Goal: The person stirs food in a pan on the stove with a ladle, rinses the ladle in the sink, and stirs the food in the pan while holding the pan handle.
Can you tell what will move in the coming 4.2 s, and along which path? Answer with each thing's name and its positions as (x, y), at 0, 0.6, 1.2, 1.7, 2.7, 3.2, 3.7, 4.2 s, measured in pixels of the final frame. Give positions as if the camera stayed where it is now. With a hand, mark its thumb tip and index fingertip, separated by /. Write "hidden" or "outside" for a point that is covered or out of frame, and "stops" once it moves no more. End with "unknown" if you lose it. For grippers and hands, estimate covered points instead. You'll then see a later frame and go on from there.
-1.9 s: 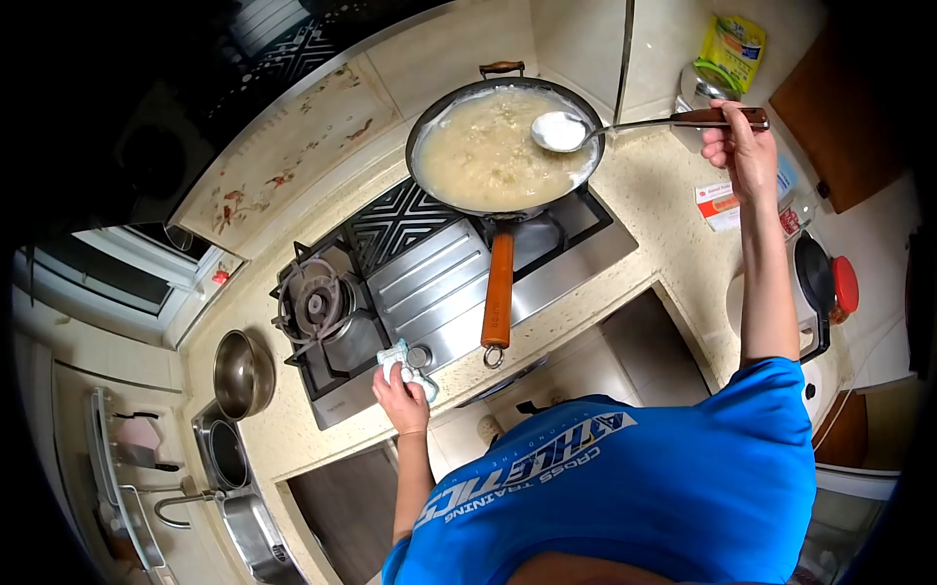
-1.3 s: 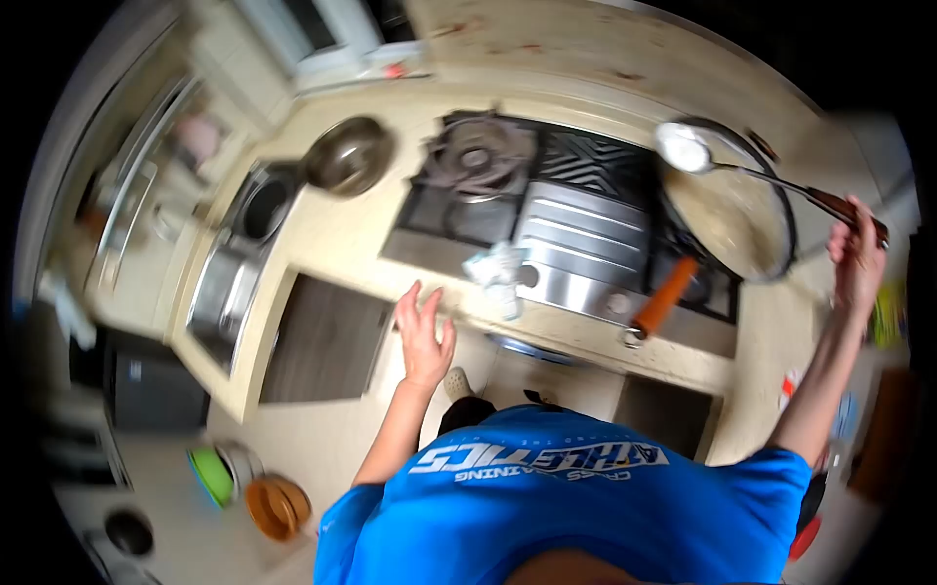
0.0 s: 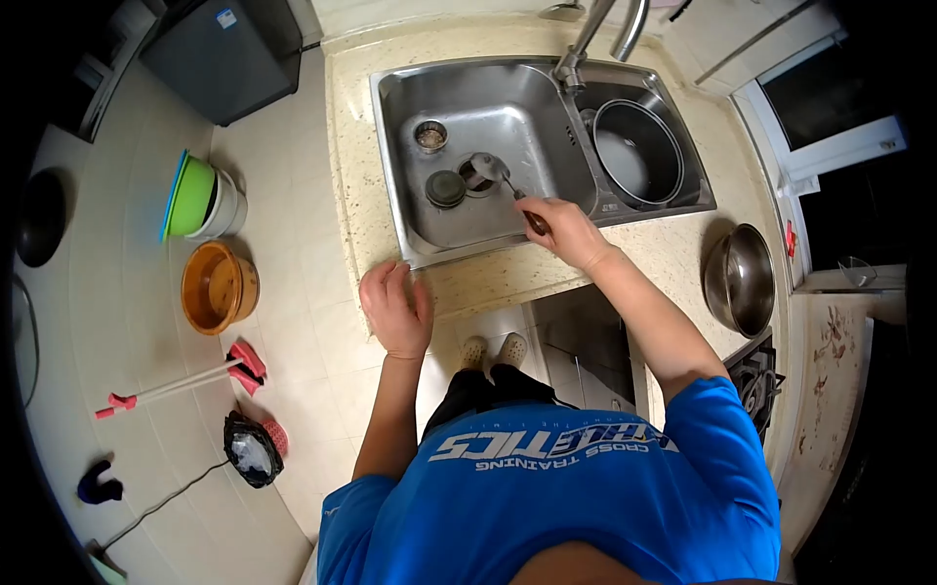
steel ladle with wooden handle: (511, 190) (659, 166) (660, 193) (617, 209) (602, 219) (746, 408) outside outside
left hand: (415, 283)/(404, 265) (418, 280)/(409, 267) (421, 279)/(415, 270) (420, 279)/(415, 272) (489, 275)/(488, 254) (578, 324)/(582, 307) (646, 500)/(658, 498) (655, 542)/(664, 543)
right hand: (530, 225)/(521, 207) (722, 222)/(713, 206) (680, 207)/(678, 200) (633, 253)/(633, 237) (639, 250)/(630, 235) (752, 441)/(746, 431) outside outside

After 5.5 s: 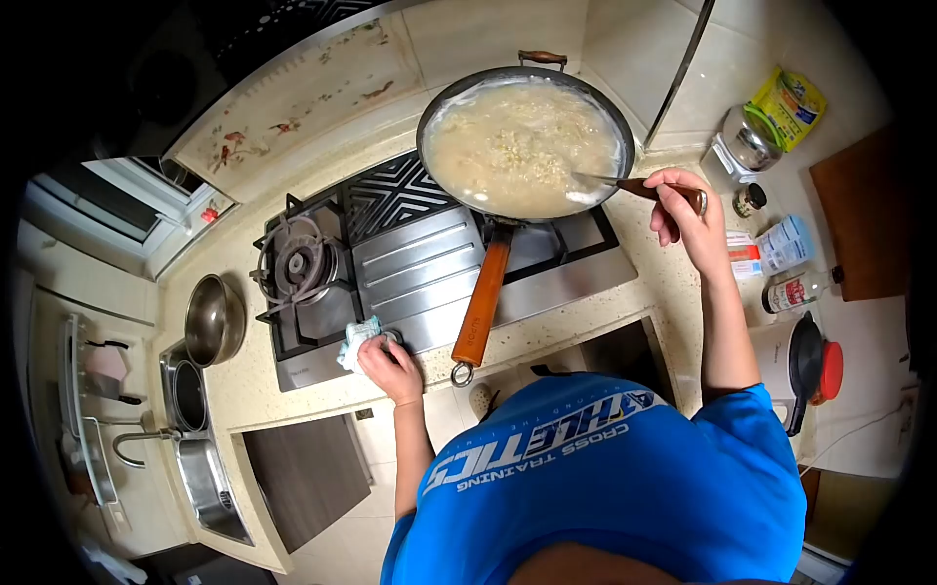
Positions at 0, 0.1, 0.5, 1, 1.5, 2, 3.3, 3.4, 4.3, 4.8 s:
steel ladle with wooden handle: (627, 184) (620, 185) (611, 180) (603, 177) (617, 118) (583, 144) (582, 171) (582, 171) (612, 136) (607, 160)
right hand: (663, 185)/(650, 184) (663, 177)/(647, 181) (687, 160)/(663, 163) (708, 167)/(683, 166) (656, 171)/(652, 160) (593, 166)/(592, 157) (678, 156)/(655, 156) (683, 159)/(659, 158) (692, 170)/(676, 161) (629, 201)/(626, 189)

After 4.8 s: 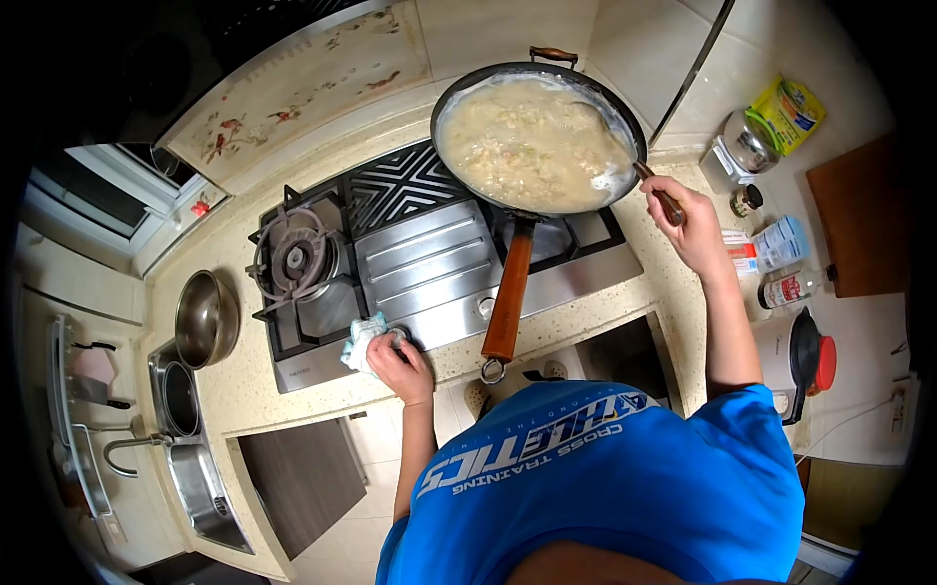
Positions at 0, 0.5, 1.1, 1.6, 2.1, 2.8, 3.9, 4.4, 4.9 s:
steel ladle with wooden handle: (631, 159) (646, 191) (629, 188) (628, 188) (631, 180) (612, 136) (579, 156) (599, 167) (632, 160)
right hand: (650, 200)/(648, 188) (699, 190)/(684, 192) (722, 183)/(701, 183) (729, 188)/(707, 187) (730, 196)/(710, 190) (623, 169)/(621, 158) (656, 144)/(637, 144) (698, 169)/(677, 164) (686, 241)/(683, 218)

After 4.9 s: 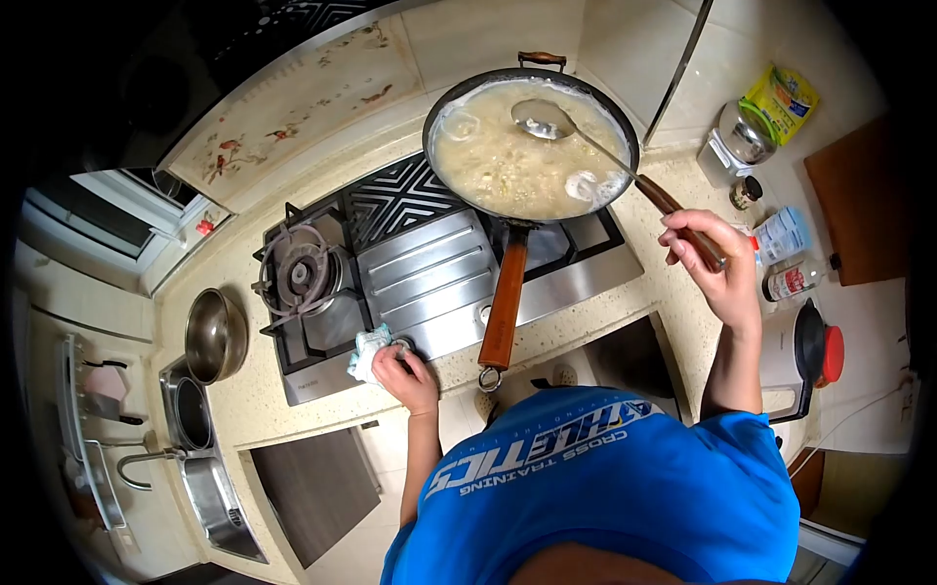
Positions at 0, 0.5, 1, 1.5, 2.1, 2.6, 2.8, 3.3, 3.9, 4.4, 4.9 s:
steel ladle with wooden handle: (618, 162) (607, 212) (602, 215) (605, 215) (605, 219) (595, 221) (601, 216) (624, 189) (561, 155) (591, 200) (660, 173)
left hand: (408, 353)/(401, 347) (491, 343)/(482, 320) (490, 316)/(488, 317) (500, 325)/(487, 312) (504, 322)/(478, 321) (494, 320)/(477, 323) (487, 322)/(478, 322) (476, 347)/(465, 341) (477, 324)/(500, 303) (504, 314)/(519, 304) (504, 311)/(522, 305)
right hand: (677, 240)/(672, 218) (644, 281)/(633, 259) (635, 292)/(623, 257) (632, 288)/(622, 250) (631, 285)/(622, 251) (622, 286)/(612, 255) (628, 278)/(621, 246) (658, 244)/(652, 215) (582, 195)/(582, 169) (630, 254)/(622, 220) (714, 259)/(712, 232)

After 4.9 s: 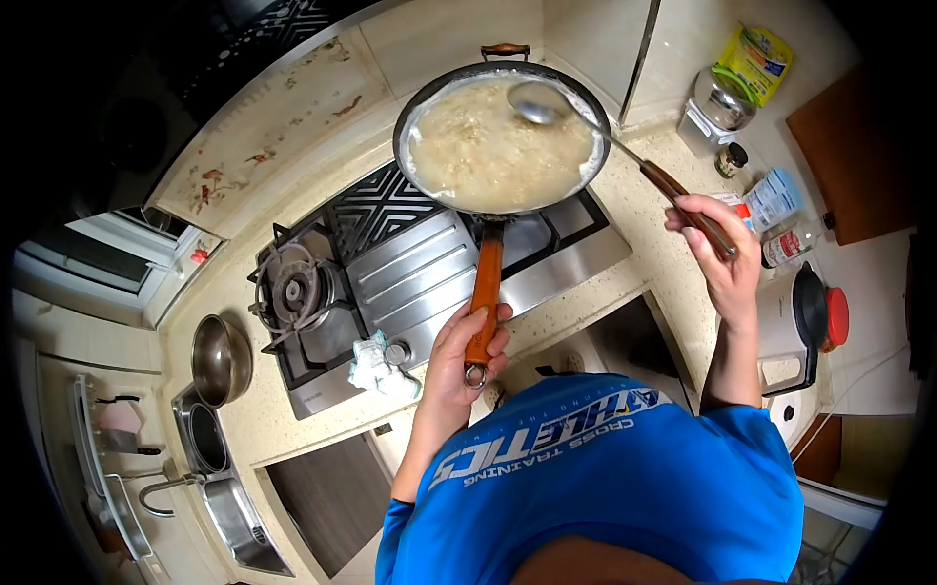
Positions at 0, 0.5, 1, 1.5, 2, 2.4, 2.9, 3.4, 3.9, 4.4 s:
steel ladle with wooden handle: (622, 149) (624, 123) (609, 171) (602, 187) (562, 181) (516, 164) (485, 146) (469, 116) (476, 92) (492, 75)
right hand: (690, 232)/(685, 204) (754, 194)/(727, 168) (716, 187)/(687, 173) (692, 197)/(672, 188) (637, 177)/(616, 173) (568, 151)/(559, 156) (517, 126)/(518, 135) (496, 81)/(499, 97) (506, 48)/(505, 65) (529, 31)/(524, 44)

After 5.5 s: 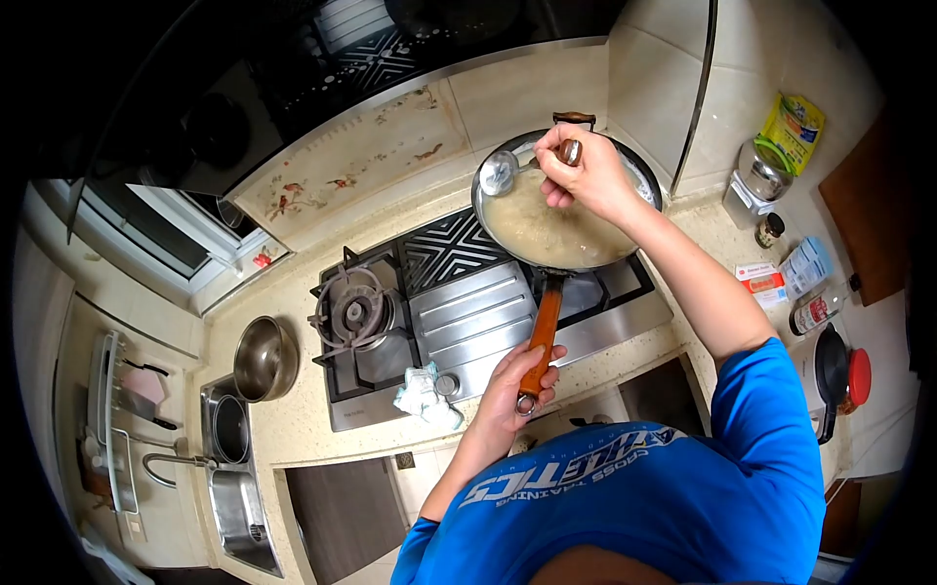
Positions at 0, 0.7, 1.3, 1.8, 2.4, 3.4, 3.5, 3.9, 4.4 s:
steel ladle with wooden handle: (529, 162) (567, 223) (626, 234) (703, 249) (692, 272) (676, 265) (676, 261) (679, 249) (683, 234)
right hand: (538, 152)/(540, 156) (607, 248)/(597, 237) (723, 229)/(698, 227) (789, 266)/(771, 268) (747, 307)/(743, 294) (712, 301)/(712, 288) (713, 293)/(708, 280) (709, 271)/(709, 266) (712, 247)/(708, 245)

